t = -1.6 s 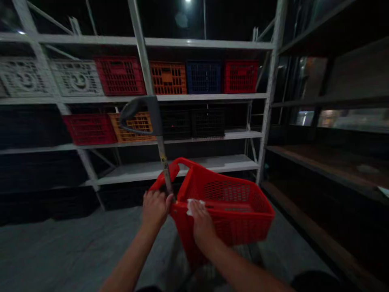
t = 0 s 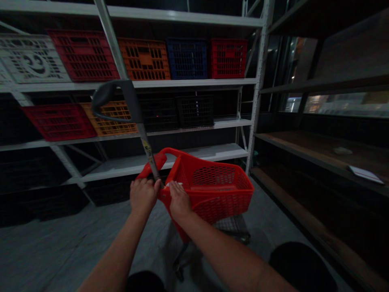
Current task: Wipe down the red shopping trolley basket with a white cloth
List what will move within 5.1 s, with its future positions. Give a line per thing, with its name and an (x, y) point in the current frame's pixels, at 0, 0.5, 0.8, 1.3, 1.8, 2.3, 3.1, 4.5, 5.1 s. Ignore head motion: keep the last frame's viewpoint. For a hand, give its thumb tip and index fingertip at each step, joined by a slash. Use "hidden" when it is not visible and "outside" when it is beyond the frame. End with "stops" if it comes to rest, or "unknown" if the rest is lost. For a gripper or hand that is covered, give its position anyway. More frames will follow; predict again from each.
red shopping trolley: (199, 195) (196, 194) (193, 192) (188, 191) (186, 189) (186, 190) (188, 193) (186, 201) (190, 199)
white cloth: (176, 185) (241, 192) (221, 193) (222, 209) (222, 206) (215, 214) (219, 216) (218, 204) (219, 211)
left hand: (161, 182)/(153, 186) (151, 178)/(147, 179) (186, 193)/(184, 183) (195, 197)/(192, 196) (212, 200)/(210, 204) (203, 204)/(202, 211) (198, 215)/(197, 222) (211, 241)/(205, 246) (204, 232)/(197, 238)
right hand: (173, 195)/(169, 183) (247, 203)/(237, 192) (221, 202)/(215, 193) (233, 218)/(220, 206) (229, 218)/(220, 207) (223, 224)/(215, 211) (226, 228)/(216, 217) (228, 210)/(217, 205) (227, 219)/(219, 213)

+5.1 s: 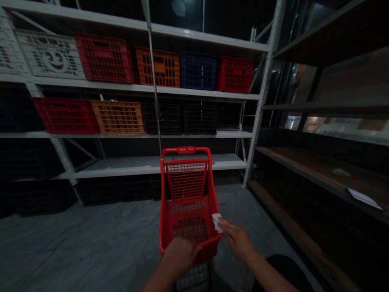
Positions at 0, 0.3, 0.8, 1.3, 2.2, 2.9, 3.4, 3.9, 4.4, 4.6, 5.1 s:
red shopping trolley: (188, 207) (188, 208) (186, 208) (187, 210) (182, 211) (182, 211) (184, 209) (187, 208) (176, 211) (171, 212) (168, 209)
white cloth: (217, 222) (219, 233) (212, 204) (210, 233) (195, 235) (198, 213) (184, 223) (182, 222) (231, 173) (234, 172) (213, 194)
left hand: (200, 244)/(192, 251) (198, 246)/(190, 252) (193, 249)/(184, 255) (192, 253)/(182, 258) (180, 251)/(178, 261) (162, 260)/(156, 265) (170, 244)/(170, 244) (168, 243)/(165, 245) (131, 242)/(131, 247) (159, 219)/(157, 224) (187, 201)/(182, 208)
right hand: (225, 233)/(217, 224) (219, 233)/(215, 233) (213, 205)/(210, 206) (215, 243)/(207, 241) (198, 237)/(193, 234) (200, 223)/(194, 212) (187, 232)/(179, 222) (184, 235)/(177, 224) (235, 181)/(226, 173) (238, 183)/(233, 170) (212, 202)/(207, 198)

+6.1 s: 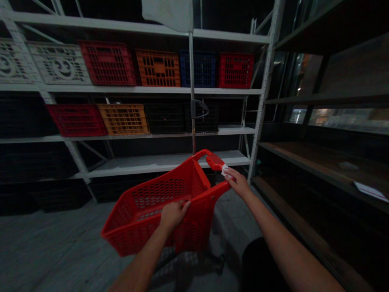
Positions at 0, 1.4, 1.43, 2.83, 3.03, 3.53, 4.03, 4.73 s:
red shopping trolley: (169, 207) (164, 204) (164, 205) (170, 202) (170, 201) (175, 198) stops
white cloth: (226, 171) (201, 176) (200, 179) hidden (199, 205) (197, 188) (195, 174) (205, 176)
left hand: (189, 201)/(182, 209) (210, 210)/(198, 211) (209, 211)/(197, 212) (210, 207)/(178, 183) (209, 211)/(185, 182) (183, 213)/(184, 201) (183, 198)/(171, 203) (161, 198)/(155, 202)
right hand: (227, 177)/(223, 173) (207, 177)/(202, 178) (208, 180)/(202, 181) unknown

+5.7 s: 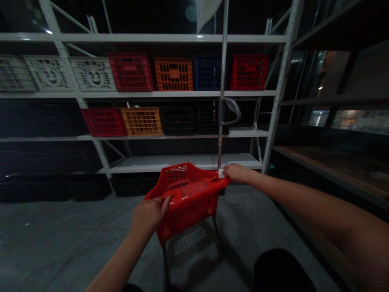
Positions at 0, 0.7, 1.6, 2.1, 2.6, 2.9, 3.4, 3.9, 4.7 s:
red shopping trolley: (184, 200) (192, 195) (185, 199) (183, 203) (175, 209) (179, 206) (196, 200) (204, 198) (205, 195)
white cloth: (216, 184) (200, 201) (227, 180) (222, 184) (206, 191) (201, 159) (203, 152) (200, 162) (195, 184)
left hand: (170, 199)/(163, 205) (194, 196)/(188, 201) (172, 201)/(169, 204) (152, 200)/(153, 196) (206, 216)/(195, 220) (202, 214)/(191, 219) (199, 204)/(192, 212) (196, 202)/(188, 210) (183, 192)/(180, 202)

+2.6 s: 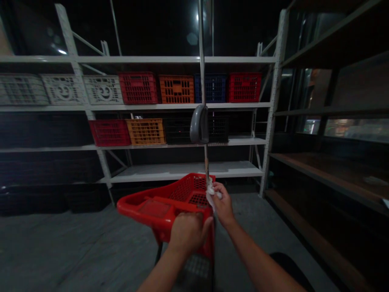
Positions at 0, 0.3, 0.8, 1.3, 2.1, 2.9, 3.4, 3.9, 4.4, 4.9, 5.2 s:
red shopping trolley: (182, 211) (187, 208) (201, 203) (209, 202) (209, 199) (213, 201) (213, 203) (209, 207) (207, 206) stops
white cloth: (211, 194) (206, 164) (208, 158) (205, 167) (200, 188) (221, 198) (208, 207) (184, 195) (182, 194) (183, 186) (184, 200)
left hand: (212, 216)/(201, 222) (207, 215)/(197, 221) (204, 207)/(197, 214) (201, 204)/(194, 213) (189, 196)/(186, 205) (181, 192)/(181, 197) (170, 197)/(170, 205) (177, 204)/(171, 214) (173, 204)/(168, 214) stops
right hand: (214, 191)/(215, 191) (209, 155)/(211, 158) (210, 163)/(207, 161) (201, 170)/(202, 172) (201, 182)/(199, 184) (219, 207)/(214, 195) (211, 212)/(204, 204) (183, 194)/(179, 191) (181, 196)/(178, 195) (181, 185)/(181, 189) (181, 202)/(181, 202)

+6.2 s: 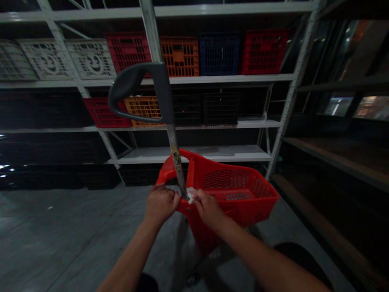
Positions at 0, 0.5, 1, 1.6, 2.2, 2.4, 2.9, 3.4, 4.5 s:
red shopping trolley: (218, 196) (220, 204) (217, 204) (214, 199) (215, 193) (213, 192) (216, 192) (218, 196) (218, 196)
white cloth: (191, 195) (232, 202) (198, 195) (271, 202) (214, 191) (251, 190) (262, 189) (205, 254) (225, 278)
left hand: (178, 193)/(173, 201) (171, 190)/(166, 196) (169, 187)/(163, 193) (166, 180)/(160, 187) (171, 178)/(166, 184) (171, 177)/(166, 183) (172, 174)/(168, 169) (213, 246)/(211, 242) (224, 270)/(228, 269)
right hand: (197, 196)/(191, 193) (240, 213)/(229, 211) (197, 206)/(191, 208) (277, 213)/(270, 210) (216, 195)/(210, 194) (258, 199)/(250, 196) (269, 195)/(262, 191) (225, 245)/(218, 242) (225, 172)/(226, 173)

